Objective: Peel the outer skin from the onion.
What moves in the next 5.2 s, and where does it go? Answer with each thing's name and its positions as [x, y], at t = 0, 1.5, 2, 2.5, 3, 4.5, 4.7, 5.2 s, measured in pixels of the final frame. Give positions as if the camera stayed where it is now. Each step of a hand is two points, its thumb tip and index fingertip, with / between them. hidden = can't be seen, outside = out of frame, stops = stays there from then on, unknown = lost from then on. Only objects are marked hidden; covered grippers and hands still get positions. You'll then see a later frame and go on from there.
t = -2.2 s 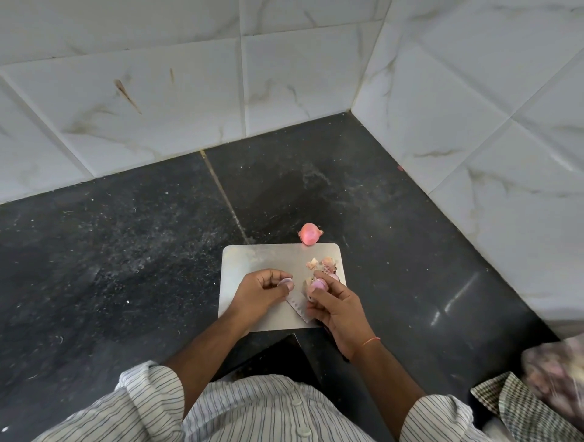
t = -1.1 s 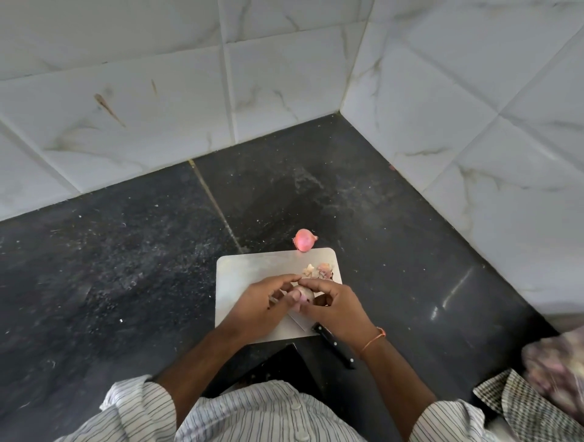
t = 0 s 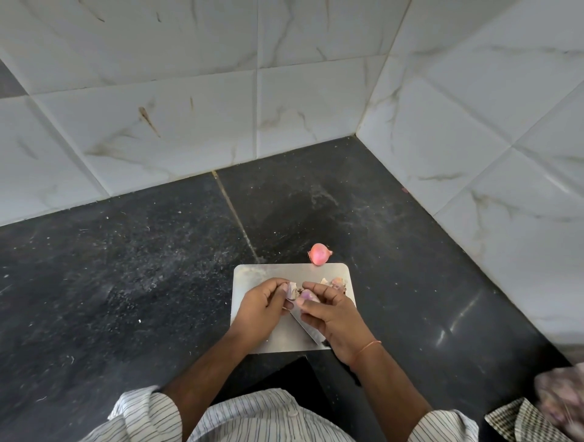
small purple onion: [308, 297] [330, 294] [320, 297] [316, 297] [310, 300] [316, 308] [316, 308] [319, 314]
left hand: [282, 288]/[294, 290] [326, 296]/[323, 282] [310, 304]/[317, 287] [309, 302]/[311, 290] [302, 311]/[304, 290] [303, 302]/[306, 306] [302, 298]/[307, 299] [319, 328]/[316, 297]
right hand: [298, 301]/[301, 287] [324, 308]/[329, 283] [314, 310]/[320, 278] [312, 312]/[318, 279] [314, 309]/[314, 295] [317, 312]/[317, 299] [318, 314]/[317, 301] [325, 318]/[316, 302]

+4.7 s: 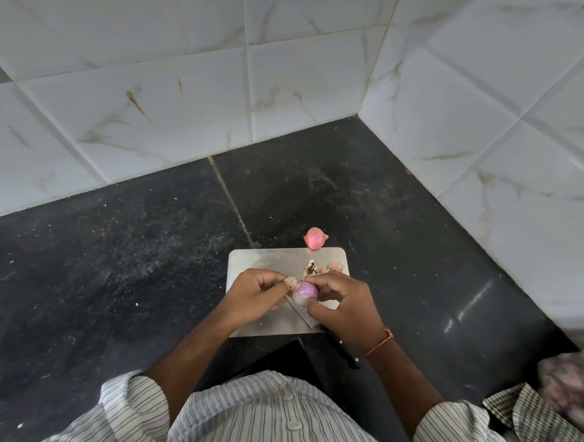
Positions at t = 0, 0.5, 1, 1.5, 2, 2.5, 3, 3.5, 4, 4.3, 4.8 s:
left hand: [291, 282]/[297, 283] [305, 311]/[303, 281] [308, 311]/[304, 285] [306, 308]/[303, 280] [307, 308]/[295, 293] [308, 304]/[304, 276] [308, 298]/[304, 271] [308, 298]/[299, 286] [309, 302]/[306, 281] [309, 305]/[301, 286] [306, 303]/[295, 284]
right hand: [305, 298]/[304, 285] [311, 301]/[302, 285] [313, 300]/[303, 284] [311, 298]/[302, 283] [312, 298]/[305, 284] [312, 294]/[306, 279] [315, 290]/[310, 276] [315, 290]/[307, 276] [310, 290]/[305, 279] stops

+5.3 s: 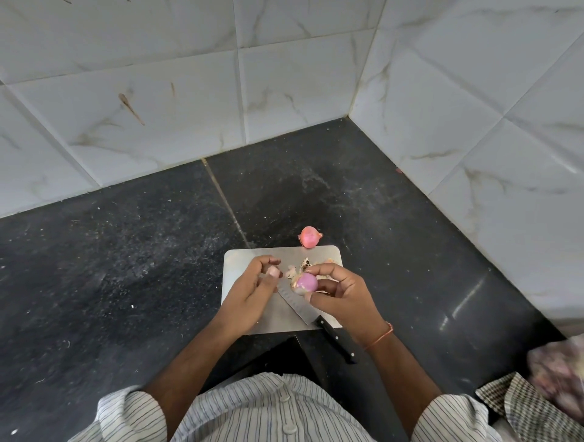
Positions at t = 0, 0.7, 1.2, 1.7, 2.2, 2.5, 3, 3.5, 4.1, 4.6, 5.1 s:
small purple onion: [306, 283] [306, 286] [332, 279] [313, 275] [307, 282] [313, 279] [317, 281] [334, 284] [316, 284] [299, 286] [288, 282]
left hand: [275, 266]/[281, 264] [294, 269]/[297, 275] [311, 270]/[314, 273] [300, 270]/[304, 268] [293, 269]/[298, 273] [299, 275]/[300, 271] [300, 273]/[305, 275] [318, 270]/[325, 263] [309, 269]/[307, 289] [277, 280]/[291, 287] [294, 293]/[291, 277]
right hand: [305, 294]/[305, 274] [308, 292]/[309, 275] [331, 286]/[335, 271] [308, 281]/[314, 267] [307, 290]/[311, 272] [310, 286]/[316, 271] [316, 290]/[322, 273] [335, 295]/[338, 279] [319, 293]/[317, 272] [302, 297]/[303, 279] [291, 292]/[297, 277]

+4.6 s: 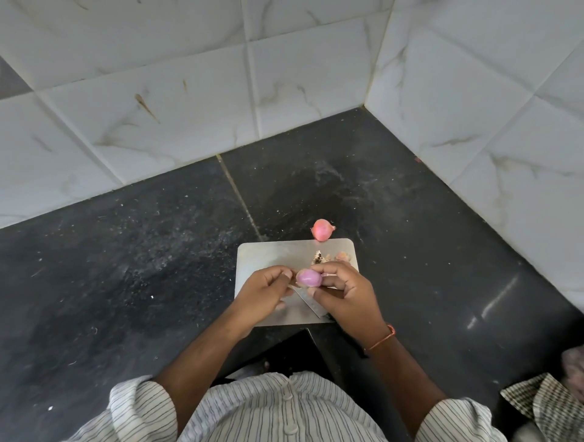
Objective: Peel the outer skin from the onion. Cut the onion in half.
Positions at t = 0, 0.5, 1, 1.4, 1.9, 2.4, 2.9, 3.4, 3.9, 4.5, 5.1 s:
small purple onion: [308, 278] [297, 274] [290, 275] [291, 274] [288, 277] [288, 274] [288, 279] [283, 274] [270, 278] [267, 271] [273, 272]
black-handled knife: [320, 311] [320, 311] [320, 311] [320, 311] [320, 311] [320, 311] [320, 311] [315, 306] [321, 316] [297, 302] [297, 297]
left hand: [287, 271]/[301, 279] [302, 284]/[300, 269] [289, 292]/[296, 258] [290, 292]/[294, 260] [287, 292]/[293, 260] [285, 290]/[291, 258] [286, 295]/[293, 265] [282, 285]/[286, 262] [272, 283]/[266, 274] [270, 275]/[269, 266] [275, 278]/[273, 267]
right hand: [312, 289]/[312, 270] [299, 283]/[305, 268] [304, 283]/[308, 257] [298, 282]/[296, 264] [293, 277]/[296, 266] [298, 275]/[298, 264] [300, 281]/[297, 270] [313, 295]/[319, 291] [319, 325]/[329, 325] [295, 305]/[300, 313] [296, 304]/[300, 308]

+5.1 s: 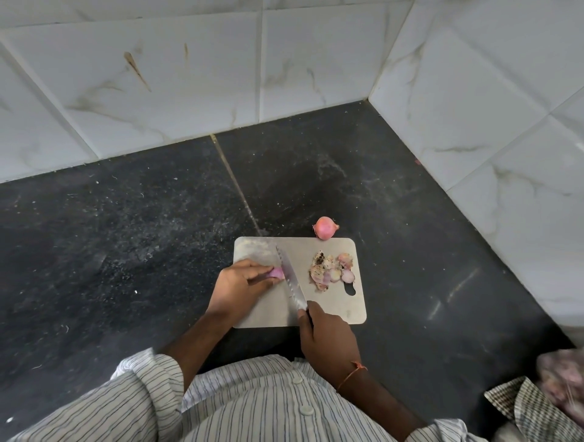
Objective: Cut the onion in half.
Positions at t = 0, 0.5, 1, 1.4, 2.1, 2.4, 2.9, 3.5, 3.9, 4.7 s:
small purple onion: [276, 272] [271, 270] [273, 271] [273, 271] [277, 276] [287, 285] [291, 290] [290, 287] [291, 286] [294, 282]
black-handled knife: [300, 300] [294, 299] [296, 299] [304, 289] [310, 309] [316, 315] stops
left hand: [279, 279]/[276, 267] [275, 274]/[271, 265] [276, 277]/[272, 266] [277, 276]/[274, 268] [277, 281]/[277, 271] [281, 292]/[288, 278] [286, 296]/[294, 283] [292, 291]/[295, 283] [290, 292]/[296, 281] [286, 285]/[295, 269]
right hand: [302, 309]/[304, 312] [295, 306]/[299, 309] [298, 306]/[302, 315] [309, 291]/[309, 307] [310, 309]/[319, 304] [291, 295]/[292, 273] [294, 295]/[298, 291] [299, 290]/[293, 283] [298, 286]/[297, 277] [321, 276]/[317, 276]

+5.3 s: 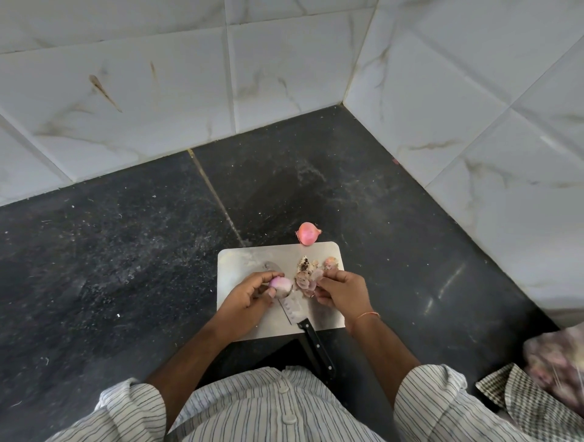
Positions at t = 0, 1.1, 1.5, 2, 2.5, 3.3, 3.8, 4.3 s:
small purple onion: [281, 286] [291, 286] [294, 286] [288, 283] [289, 286] [291, 285] [296, 293] [302, 286]
left hand: [271, 292]/[280, 275] [280, 281]/[293, 282] [279, 282]/[289, 280] [285, 281]/[287, 276] [289, 283]/[295, 272] [289, 283]/[297, 271] [293, 297]/[296, 284] [292, 283]/[298, 278]
right hand: [318, 282]/[317, 278] [288, 292]/[292, 279] [292, 295]/[299, 276] [292, 282]/[289, 278] [297, 290]/[298, 274] [294, 288]/[305, 270] [295, 298]/[308, 282] [300, 295]/[316, 270]

